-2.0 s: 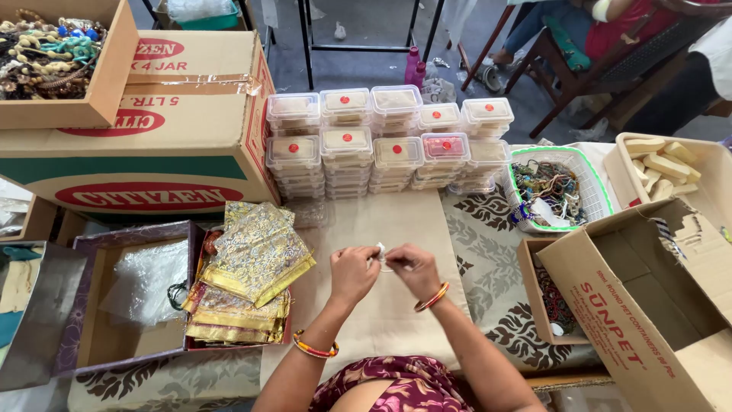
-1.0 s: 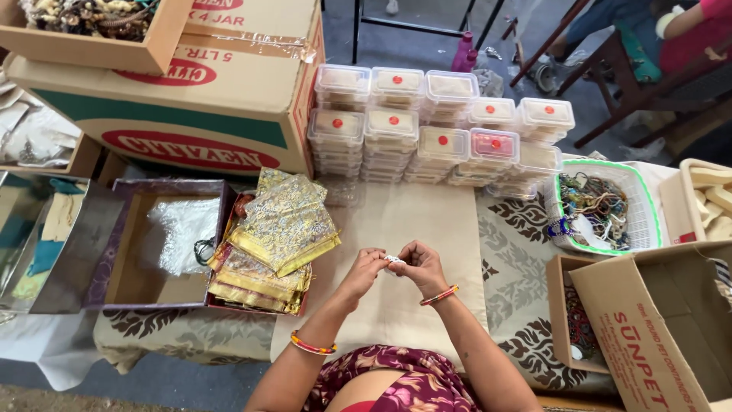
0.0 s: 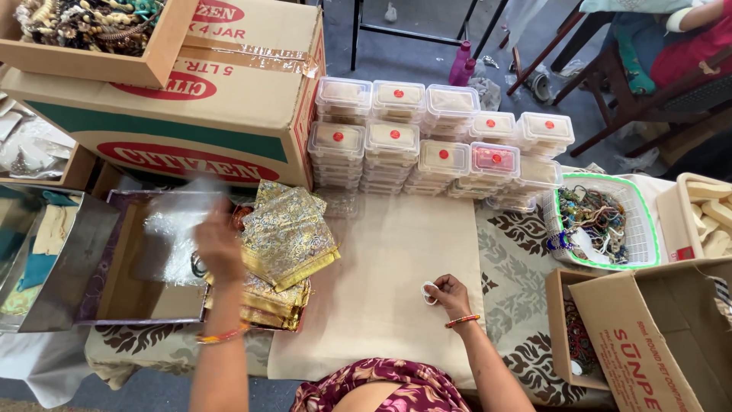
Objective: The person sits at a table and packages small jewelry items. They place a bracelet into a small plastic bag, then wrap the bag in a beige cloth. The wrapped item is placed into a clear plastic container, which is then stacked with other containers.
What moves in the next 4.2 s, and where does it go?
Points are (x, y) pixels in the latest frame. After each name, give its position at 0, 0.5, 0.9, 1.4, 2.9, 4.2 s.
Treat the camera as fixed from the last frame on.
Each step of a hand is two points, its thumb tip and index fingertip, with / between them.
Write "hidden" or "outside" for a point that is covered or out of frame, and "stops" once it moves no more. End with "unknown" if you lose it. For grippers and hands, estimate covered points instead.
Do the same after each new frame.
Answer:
small clear plastic bag: (189, 206) (404, 275) (393, 282) (419, 264) (428, 257) (424, 268)
left hand: (223, 219)/(222, 200) (391, 306)/(395, 296) (380, 264)/(371, 251) (412, 279)/(408, 277) (395, 279)/(414, 255) (426, 286)/(427, 251)
right hand: (427, 286)/(434, 286) (436, 280)/(444, 274) (416, 300)/(412, 289) (416, 289)/(418, 276) (408, 290)/(409, 280) (439, 282)/(440, 276)

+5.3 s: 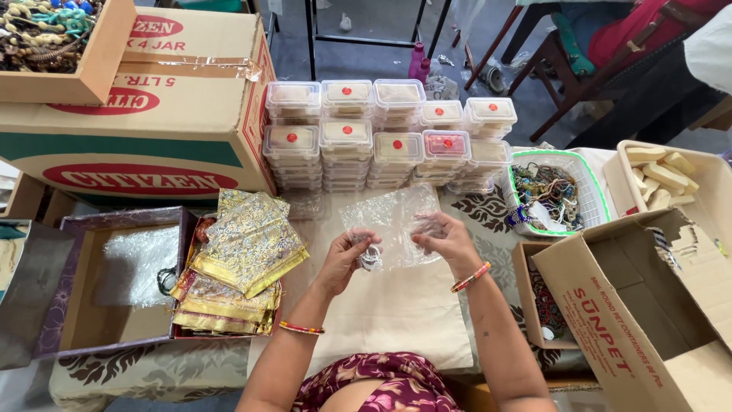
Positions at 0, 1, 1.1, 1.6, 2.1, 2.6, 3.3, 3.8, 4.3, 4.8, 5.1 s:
white bracelet: (369, 256) (365, 239) (371, 237) (386, 246) (386, 247) (388, 245) (387, 241) (387, 250) hidden hidden hidden
small clear plastic bag: (391, 227) (400, 222) (401, 212) (398, 211) (391, 231) (390, 240) (391, 227) (390, 246) (387, 240) (390, 249) (389, 250)
left hand: (367, 240)/(373, 232) (353, 229)/(363, 226) (358, 229)/(369, 224) (379, 232)/(379, 219) (376, 234)/(375, 232) (376, 233)/(376, 230) (380, 234)/(384, 227) (377, 238)/(384, 235) (372, 231)/(379, 236) (383, 246)/(386, 241) (383, 247)/(389, 239)
right hand: (417, 234)/(418, 218) (439, 213)/(428, 205) (444, 210)/(422, 202) (398, 233)/(397, 229) (398, 234)/(393, 226) (405, 245)/(391, 234) (396, 239)/(394, 234) (398, 239)/(393, 235) (399, 241)/(396, 243) (396, 250)/(393, 242) (396, 246)/(395, 242)

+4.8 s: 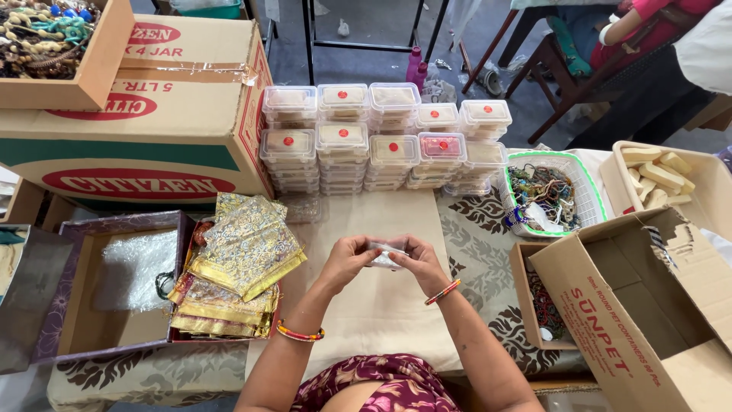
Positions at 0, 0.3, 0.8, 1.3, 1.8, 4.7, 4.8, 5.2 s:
small clear plastic bag: (387, 253) (386, 254) (383, 255) (370, 261) (342, 287) (381, 275) (384, 270) (386, 264)
teal cloth pouch: hidden hidden hidden hidden outside hidden outside (340, 163)
left hand: (379, 250)/(383, 245) (379, 251)/(386, 242) (370, 246)/(375, 247) (368, 268)/(364, 255) (331, 285)/(330, 257) unknown
right hand: (392, 253)/(389, 246) (392, 250)/(391, 245) (400, 249)/(388, 246) (372, 266)/(369, 248) (345, 285)/(341, 278) (389, 267)/(387, 271) (393, 262)/(389, 265) (397, 257)/(393, 258)

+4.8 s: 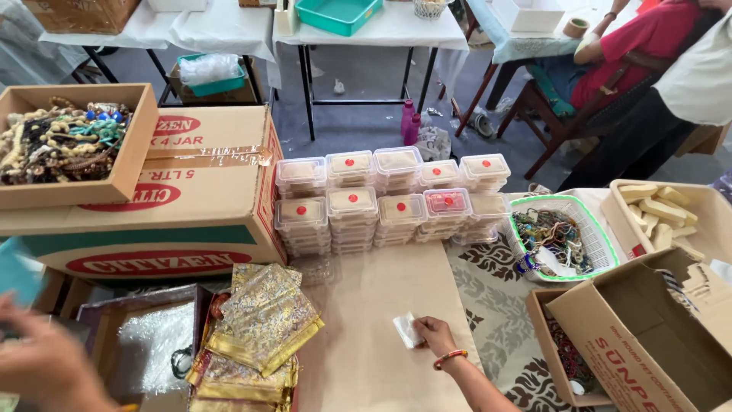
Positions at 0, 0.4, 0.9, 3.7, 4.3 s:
small clear plastic bag: (407, 331) (410, 325) (440, 324) (391, 349) (388, 346)
teal cloth pouch: (16, 272) (361, 235) (393, 326) hidden hidden
left hand: (11, 311)/(19, 302) (362, 256)/(368, 246) (390, 330)/(384, 320) outside/(11, 398) (29, 351)/outside
right hand: (416, 321)/(412, 324) (420, 317)/(415, 319) (452, 318)/(448, 320) (398, 341)/(395, 345) (394, 339)/(392, 343)

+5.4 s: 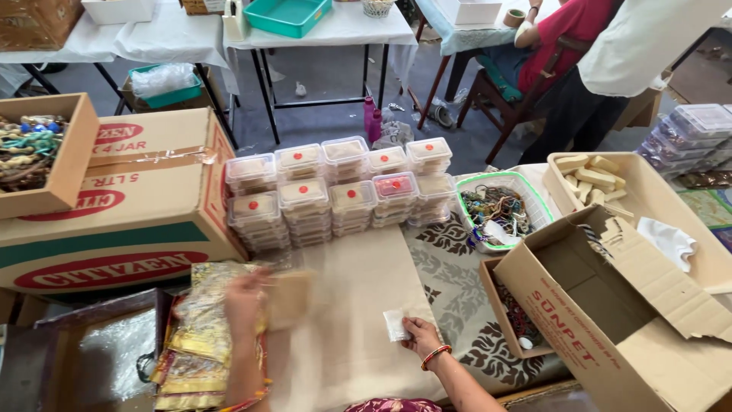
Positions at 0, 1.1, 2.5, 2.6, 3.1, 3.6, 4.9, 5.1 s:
small clear plastic bag: (397, 325) (406, 312) (384, 308) hidden hidden hidden hidden hidden
beige drawstring pouch: (288, 298) (342, 273) (363, 286) (365, 285) (365, 287) (360, 288) (368, 291) (365, 294)
left hand: (256, 279)/(254, 280) (357, 307)/(353, 291) (375, 317)/(379, 302) (373, 317)/(376, 302) (366, 326)/(371, 310) (362, 326)/(367, 311) (369, 304)/(368, 313) (360, 305)/(358, 318)
right hand: (404, 317)/(400, 322) (415, 307)/(413, 310) (385, 299)/(389, 301) (381, 306)/(382, 300) (376, 331)/(372, 308) (367, 325)/(370, 306) (389, 299)/(391, 300) (397, 302)/(396, 306)

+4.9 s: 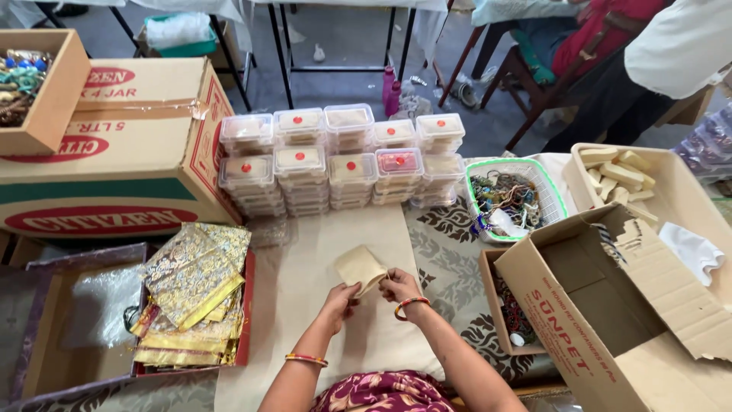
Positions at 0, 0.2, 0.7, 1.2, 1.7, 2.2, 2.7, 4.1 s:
beige drawstring pouch: (360, 269) (357, 271) (358, 281) (366, 277) (366, 299) (365, 304) (370, 300) (371, 297)
left hand: (360, 282)/(358, 291) (350, 282)/(347, 295) (306, 304)/(303, 314) (360, 260)/(356, 265) (365, 292)/(364, 286) (362, 314)/(361, 301) (366, 295)/(362, 282) (372, 297)/(365, 293)
right hand: (381, 279)/(382, 280) (389, 283)/(388, 286) (414, 294)/(417, 295) (361, 308)/(359, 294) (367, 297)/(369, 289) (363, 310)/(366, 297) (369, 297)/(371, 288) (370, 306)/(371, 295)

